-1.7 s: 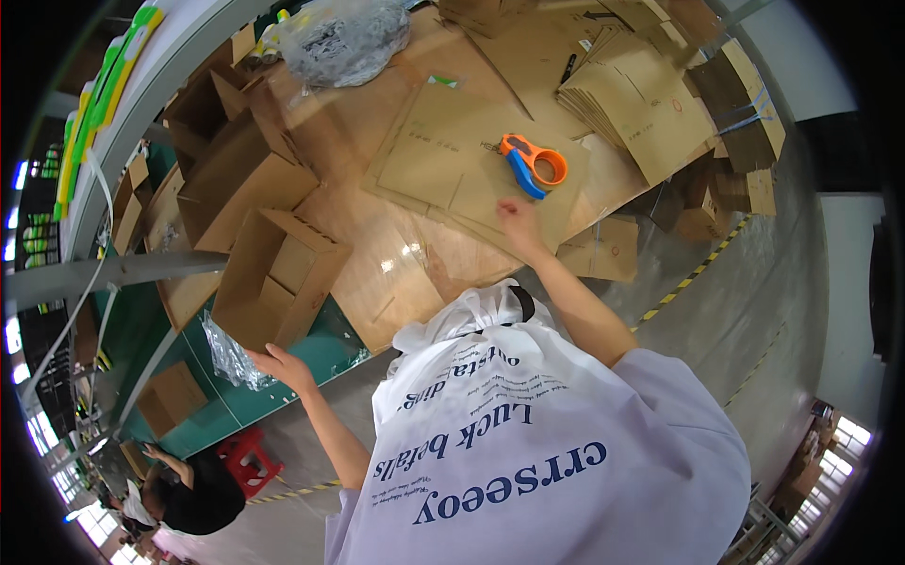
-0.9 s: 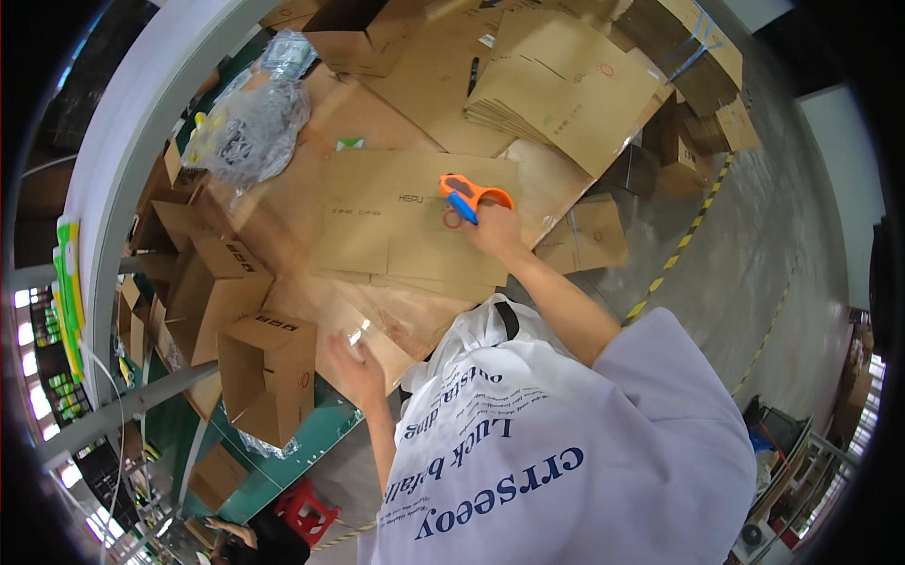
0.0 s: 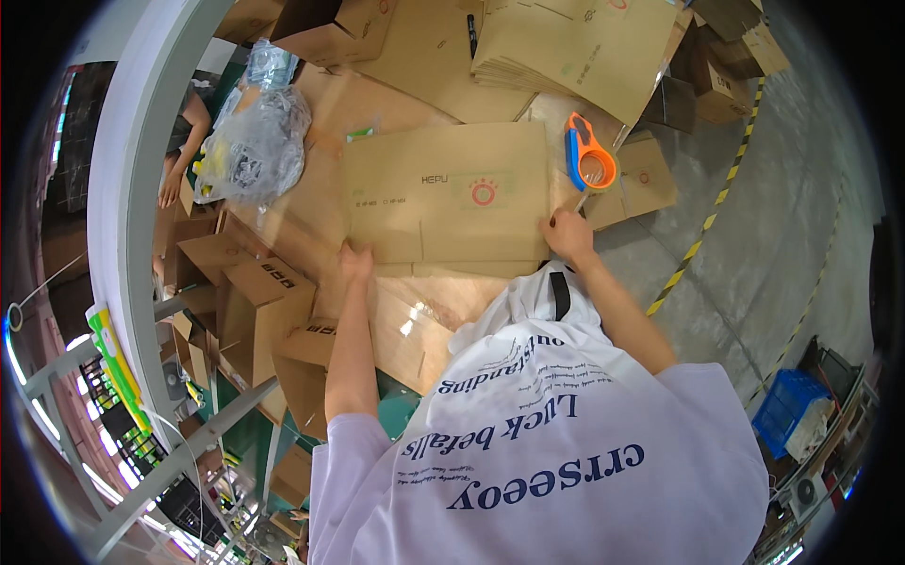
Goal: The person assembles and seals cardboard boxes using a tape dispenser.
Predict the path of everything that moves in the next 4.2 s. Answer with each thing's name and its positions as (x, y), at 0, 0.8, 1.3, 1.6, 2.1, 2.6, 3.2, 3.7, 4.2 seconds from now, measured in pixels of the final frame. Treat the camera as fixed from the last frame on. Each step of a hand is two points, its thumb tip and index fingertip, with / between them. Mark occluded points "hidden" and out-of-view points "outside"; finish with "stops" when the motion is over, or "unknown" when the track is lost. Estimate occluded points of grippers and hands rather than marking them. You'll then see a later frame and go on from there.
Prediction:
flattened HEPU cardboard box: (445, 194) (450, 208) (394, 240) (338, 351) (451, 216) (456, 215) (460, 214) (460, 214) (445, 228)
left hand: (367, 243)/(343, 236) (370, 265)/(349, 260) (343, 264)/(352, 263) (319, 265)/(331, 259) (347, 249)/(351, 252) (284, 286)/(287, 284) (395, 339)/(396, 341) (369, 236)/(352, 241) (371, 300)/(352, 290)
right hand: (542, 222)/(557, 225) (544, 242)/(559, 238) (486, 325)/(472, 289) (482, 375)/(444, 343) (542, 259)/(542, 257) (546, 257)/(547, 259) (548, 255)/(550, 256) (552, 247)/(563, 251) (561, 249)/(568, 258)

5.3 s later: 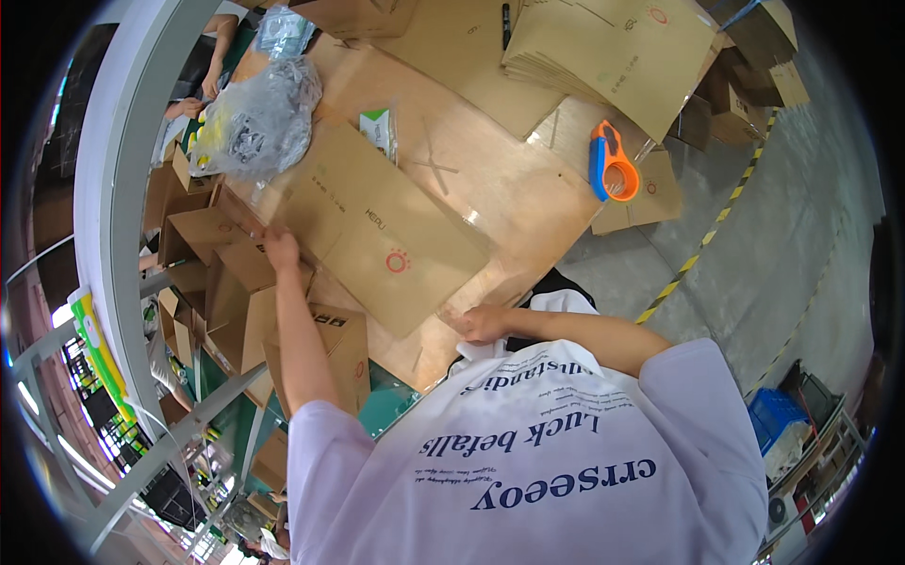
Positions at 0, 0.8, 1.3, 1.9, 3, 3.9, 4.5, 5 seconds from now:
orange and blue tape dispenser: (611, 165) (611, 165) (611, 165) (603, 178) (420, 30) (443, 7) stops
flattened HEPU cardboard box: (375, 230) (395, 221) (453, 205) (611, 38) (617, 45) (616, 69) (392, 146) (335, 147)
left hand: (285, 231)/(273, 223) (416, 298)/(411, 287) (545, 243)/(553, 244) (542, 224)/(545, 237) (412, 44)/(396, 49) (569, 133)/(557, 126) (311, 295)/(307, 284) (242, 306)/(246, 300)
right hand: (462, 334)/(460, 328) (501, 195)/(495, 190) (493, 130)/(488, 117) (620, 188)/(634, 182) (678, 96)/(687, 102) (686, 118)/(679, 114) (538, 118)/(530, 118) (471, 64)/(455, 67)

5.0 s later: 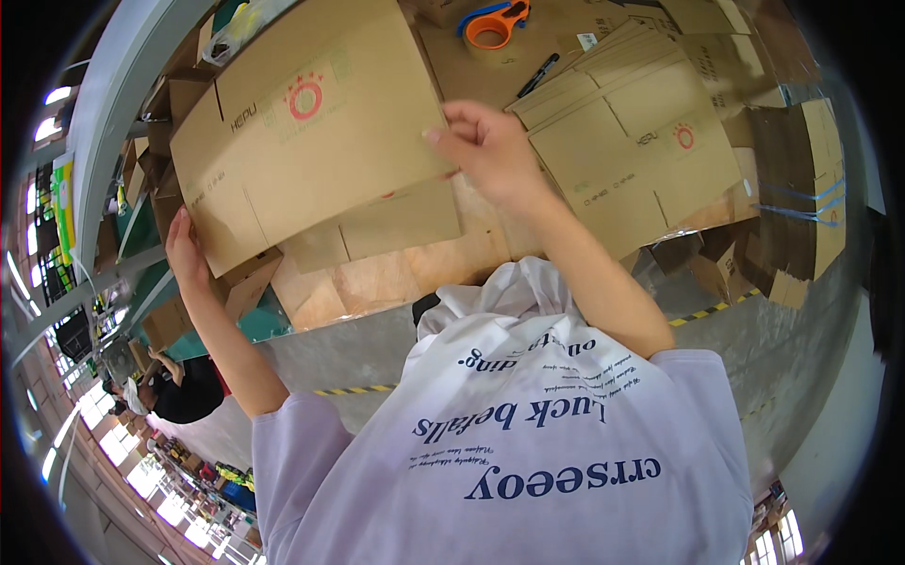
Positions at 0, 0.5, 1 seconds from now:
flattened HEPU cardboard box: (297, 130) (371, 194) (368, 192)
left hand: (183, 211)/(189, 202) (350, 235)/(336, 226) (506, 222)/(506, 225)
right hand: (429, 130)/(424, 117) (459, 245)/(460, 242) (535, 198)/(532, 196)

